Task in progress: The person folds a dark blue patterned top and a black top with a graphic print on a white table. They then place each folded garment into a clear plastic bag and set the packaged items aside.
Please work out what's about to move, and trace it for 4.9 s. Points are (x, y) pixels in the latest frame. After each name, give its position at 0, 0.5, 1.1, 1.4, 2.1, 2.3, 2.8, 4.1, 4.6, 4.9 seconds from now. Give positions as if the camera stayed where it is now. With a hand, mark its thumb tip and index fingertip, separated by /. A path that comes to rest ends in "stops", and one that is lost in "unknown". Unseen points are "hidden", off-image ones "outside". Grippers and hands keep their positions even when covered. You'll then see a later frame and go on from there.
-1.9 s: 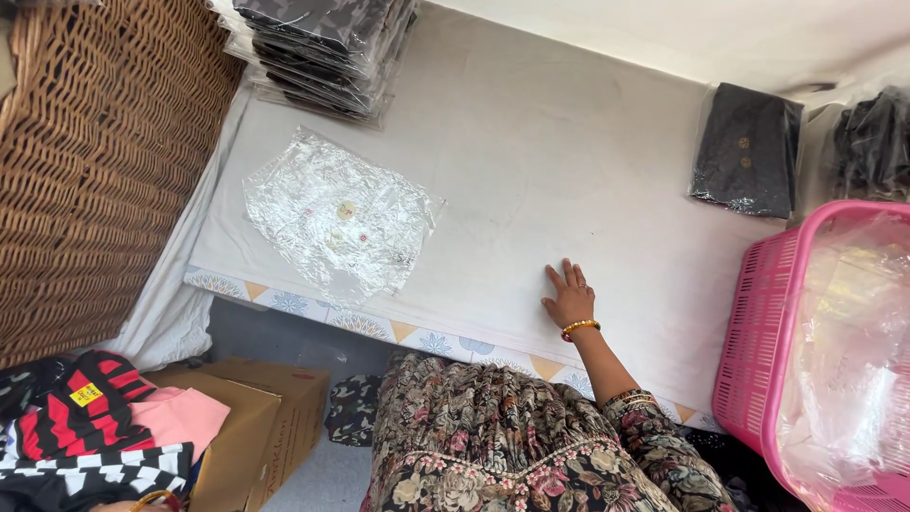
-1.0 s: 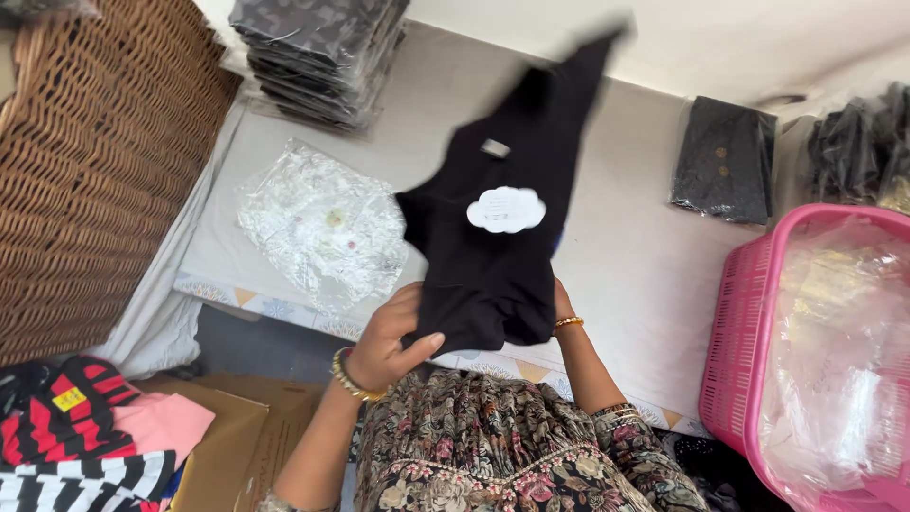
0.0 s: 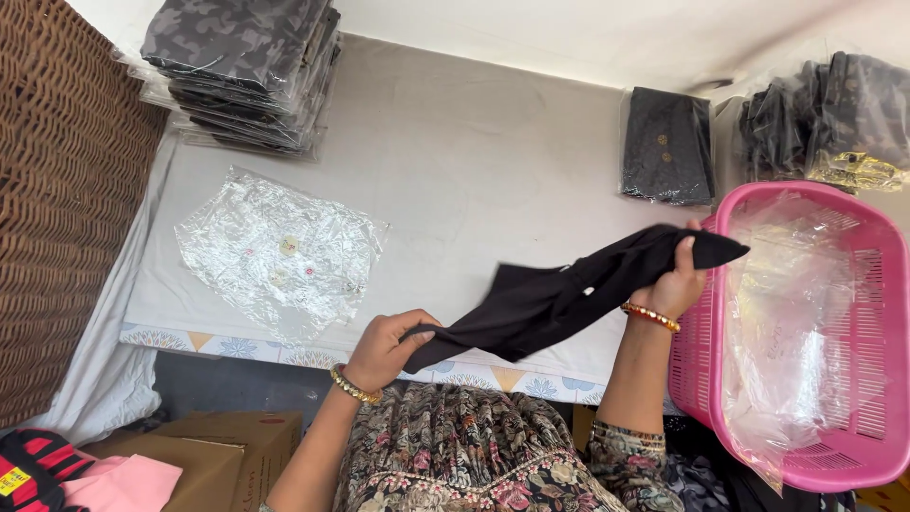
black top with colourful letter print: (569, 299) (449, 251) (474, 194) (529, 137) (482, 275) (483, 279) (466, 283) (486, 222) stops
left hand: (432, 334)/(437, 329) (373, 306)/(375, 298) (371, 180)/(364, 180) (401, 120)/(397, 115) (397, 329)/(387, 327) (448, 296)/(451, 278) (394, 239)/(382, 210) (411, 306)/(413, 289) (410, 301)/(417, 283) (392, 289)/(407, 283)
right hand: (685, 236)/(687, 220) (519, 278)/(529, 257) (580, 181)/(582, 170) (685, 156)/(692, 146) (551, 357)/(551, 357) (563, 311)/(566, 312) (541, 220)/(556, 198) (574, 320)/(562, 301) (570, 285)/(566, 278) (569, 280)/(563, 275)

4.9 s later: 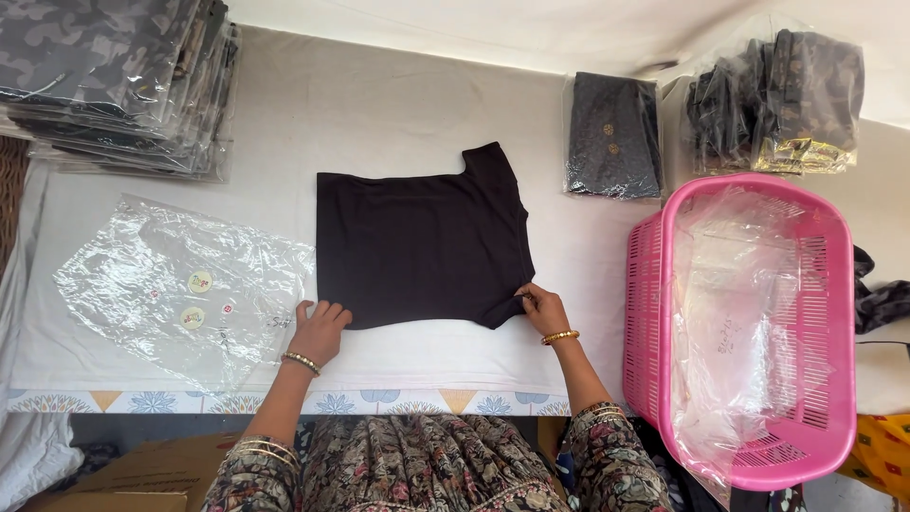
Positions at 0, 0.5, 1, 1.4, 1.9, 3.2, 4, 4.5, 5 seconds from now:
black top with colourful letter print: (424, 247) (421, 230) (424, 230) (419, 247) (419, 268) (429, 265) (427, 284) (422, 280) (416, 288)
left hand: (331, 330)/(348, 320) (335, 290)/(311, 257) (342, 287)/(320, 290) (330, 303)/(320, 311) (334, 317)/(303, 300) (346, 211)/(351, 187) (325, 261)/(337, 256) (403, 283)/(397, 248) (323, 319)/(296, 307)
right hand: (524, 299)/(518, 294) (524, 270)/(529, 255) (513, 274)/(536, 265) (514, 296)/(523, 299) (508, 320)/(538, 298) (511, 197)/(520, 165) (537, 284)/(522, 274) (461, 272)/(475, 240) (367, 267)/(359, 246)

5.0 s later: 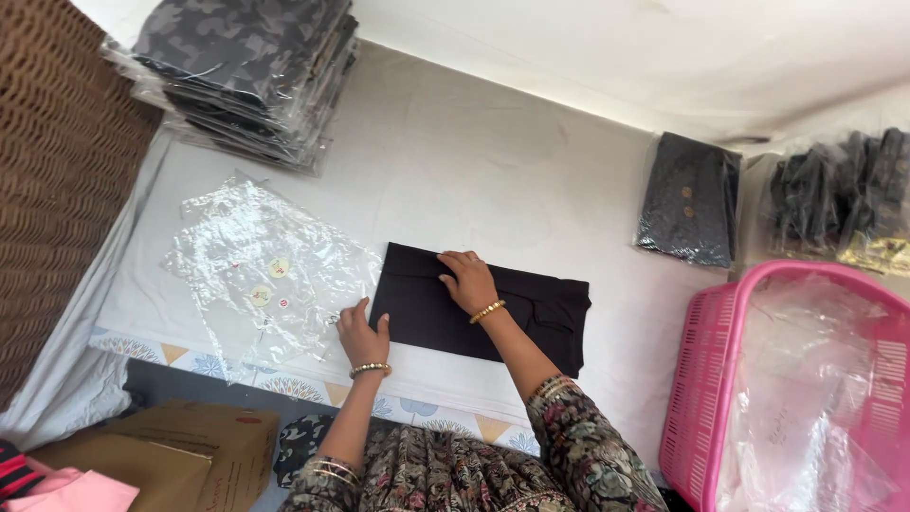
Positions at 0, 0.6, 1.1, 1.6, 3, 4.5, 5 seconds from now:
black top with colourful letter print: (482, 309) (506, 312) (544, 325) (553, 326) (517, 308) (520, 305) (523, 302)
left hand: (387, 316)/(367, 298) (449, 329)/(436, 324) (575, 374)/(570, 357) (591, 314)/(595, 297) (462, 336)/(469, 329) (485, 242)/(486, 251) (488, 238)/(491, 249)
right hand: (441, 277)/(440, 256) (458, 258)/(444, 256) (613, 306)/(597, 300) (592, 366)/(612, 354) (558, 358)/(564, 351) (582, 266)/(580, 272) (581, 257)/(577, 269)

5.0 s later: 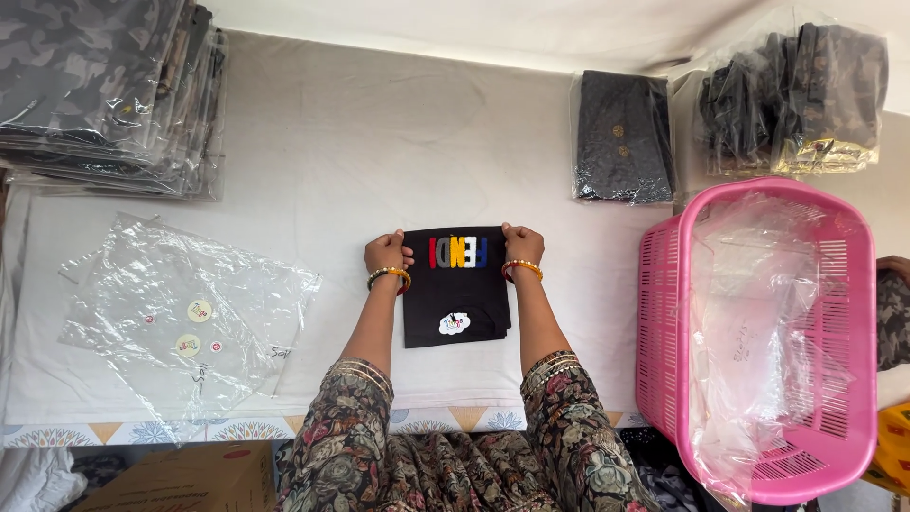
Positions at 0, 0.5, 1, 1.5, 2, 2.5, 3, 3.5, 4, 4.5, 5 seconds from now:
black top with colourful letter print: (455, 286) (453, 286) (449, 289) (449, 287) (451, 275) (449, 283) (451, 278) (454, 282) (466, 286) (548, 280) (556, 296)
small clear plastic bag: (165, 323) (165, 323) (165, 323) (165, 323) (165, 323) (165, 323) (165, 323) (103, 355) (98, 347) (388, 292) (401, 266)
left hand: (401, 231)/(408, 240) (411, 315)/(397, 312) (411, 329)/(391, 317) (418, 322)/(402, 315) (459, 303)/(451, 281) (394, 335)/(396, 316) (456, 354)/(460, 329) (172, 386)/(107, 423) (142, 408)/(107, 402) (367, 328)/(389, 300) (341, 263)/(373, 242)
right hand: (502, 224)/(501, 237) (495, 306)/(506, 307) (492, 319)/(506, 312) (479, 304)/(494, 302) (445, 303)/(450, 281) (453, 308)/(458, 296) (434, 309)/(455, 296) (448, 313)/(461, 302) (471, 308)/(479, 300) (550, 299)/(558, 294) (558, 317)/(566, 311)

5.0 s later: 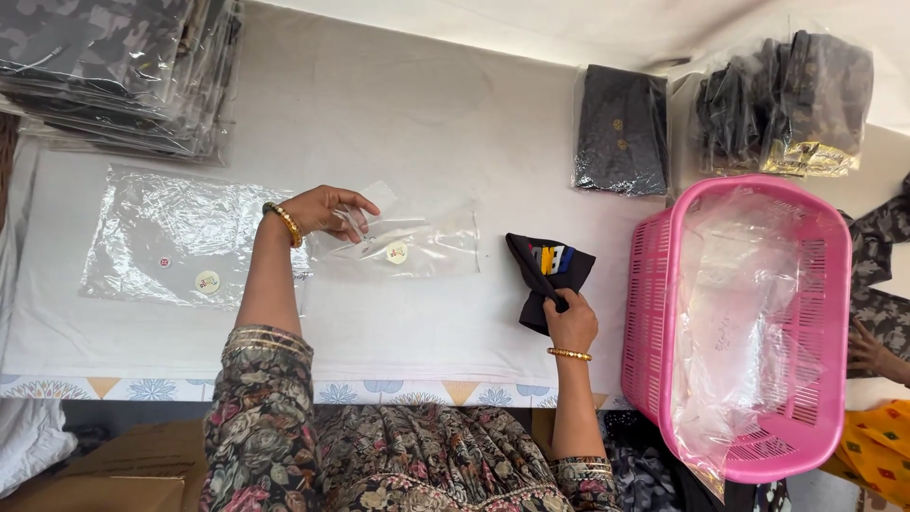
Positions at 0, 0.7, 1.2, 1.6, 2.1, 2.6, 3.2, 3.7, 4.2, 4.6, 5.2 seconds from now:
black top with colourful letter print: (549, 280) (536, 286) (532, 286) (528, 288) (527, 290) (526, 291) (533, 279) (528, 280) (459, 248) (451, 259) (495, 302)
small clear plastic bag: (402, 242) (389, 273) (415, 222) (408, 208) (411, 214) (408, 209) (403, 194) (379, 199) (416, 247) (439, 232) (443, 237)
left hand: (345, 233)/(377, 215) (434, 317)/(429, 315) (441, 286)/(449, 260) (435, 281)/(440, 269) (436, 294)/(440, 273) (436, 281)/(438, 276) (441, 237)/(435, 235) (358, 262)/(338, 262) (421, 324)/(418, 328) (422, 312)/(424, 308) (422, 302)/(442, 293)
right hand: (550, 300)/(557, 295) (540, 305)/(545, 302) (537, 307)/(542, 301) (533, 311)/(539, 304) (530, 311)/(537, 303) (529, 314)/(535, 306) (539, 305)/(545, 300) (534, 303)/(538, 298) (466, 273)/(470, 267) (458, 285)/(463, 278) (498, 334)/(504, 324)

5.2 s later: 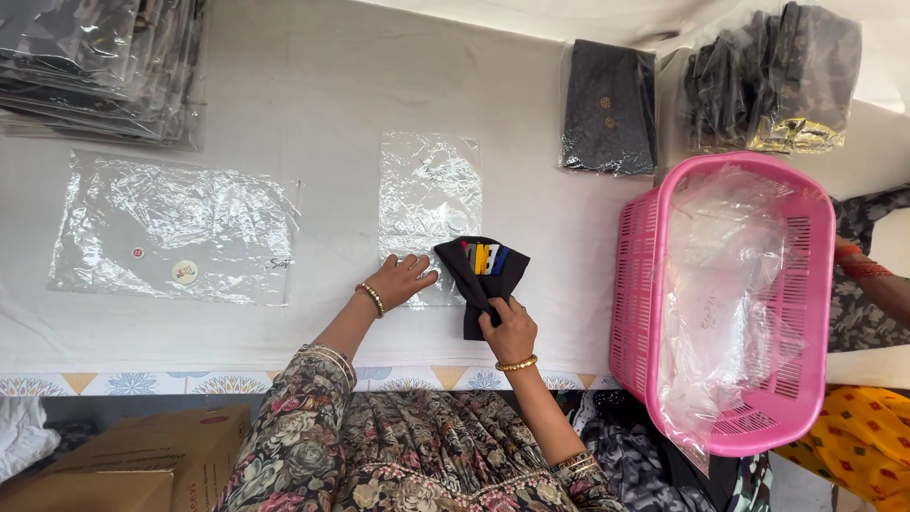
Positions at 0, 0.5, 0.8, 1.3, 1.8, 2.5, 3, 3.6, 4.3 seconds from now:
black top with colourful letter print: (483, 282) (459, 311) (448, 315) (458, 300) (453, 287) (443, 285) (442, 288) (440, 279) (430, 252)
small clear plastic bag: (429, 216) (435, 210) (416, 212) (411, 213) (412, 208) (422, 212) (422, 211) (420, 200) (431, 186)
left hand: (409, 283)/(429, 274) (428, 271)/(437, 260) (423, 279)/(456, 252) (417, 287)/(463, 261) (417, 271)/(445, 254) (445, 306)/(433, 280) (438, 290)/(441, 259) (437, 270)/(443, 241) (443, 289)/(448, 269)
right hand: (486, 314)/(492, 304) (473, 348)/(471, 337) (468, 348)/(465, 338) (472, 322)/(472, 311) (467, 314)/(468, 296) (452, 320)/(436, 293) (454, 315)/(438, 287) (455, 310)/(437, 285) (434, 274)/(436, 254)

